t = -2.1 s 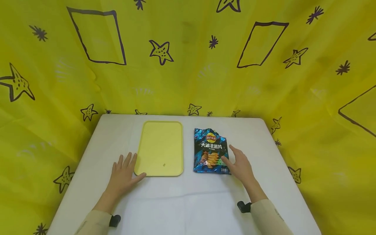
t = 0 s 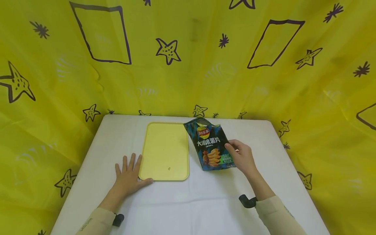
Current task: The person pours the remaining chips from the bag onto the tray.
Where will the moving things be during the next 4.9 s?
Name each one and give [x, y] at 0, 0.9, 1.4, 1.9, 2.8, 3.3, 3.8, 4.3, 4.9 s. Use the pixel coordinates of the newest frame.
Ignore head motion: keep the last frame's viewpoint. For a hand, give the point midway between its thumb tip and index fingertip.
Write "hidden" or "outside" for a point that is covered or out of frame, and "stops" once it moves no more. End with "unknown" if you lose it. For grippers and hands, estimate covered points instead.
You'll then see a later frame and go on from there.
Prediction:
blue Lay's chip bag: [210, 145] [199, 144] [191, 143] [191, 146] [189, 143] stops
right hand: [229, 145] [215, 139] [203, 135] [198, 136] [194, 131] [193, 132] [193, 132] [192, 129] [190, 131]

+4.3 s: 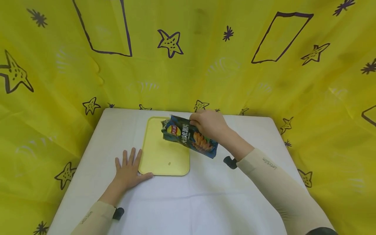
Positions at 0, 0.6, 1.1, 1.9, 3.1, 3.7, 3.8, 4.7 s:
blue Lay's chip bag: [190, 136] [188, 138] [187, 137] [189, 143] [187, 142] [189, 144] stops
right hand: [193, 125] [191, 127] [189, 128] [187, 132] stops

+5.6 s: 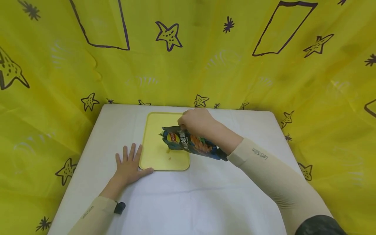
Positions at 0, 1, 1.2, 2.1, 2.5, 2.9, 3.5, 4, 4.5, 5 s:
blue Lay's chip bag: [189, 140] [187, 137] [186, 138] [182, 137] [183, 138] [180, 135] [180, 133] [180, 138] [179, 136] [178, 135]
right hand: [188, 128] [186, 125] [184, 126] [183, 132] [183, 130] [180, 128] [180, 125] [181, 127] [179, 123] [180, 131]

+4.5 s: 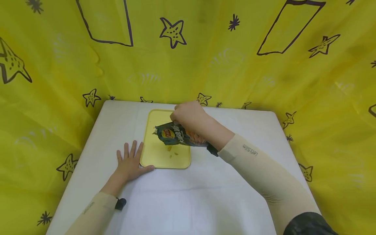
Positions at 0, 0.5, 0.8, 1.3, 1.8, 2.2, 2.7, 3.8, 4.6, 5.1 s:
blue Lay's chip bag: [182, 134] [180, 134] [180, 135] [178, 133] [182, 135] [180, 133] [183, 134] [179, 128] [181, 125] [187, 128]
right hand: [182, 122] [183, 129] [185, 132] [179, 126] [182, 128] [180, 126] [181, 124] [185, 119] [186, 111] [183, 114]

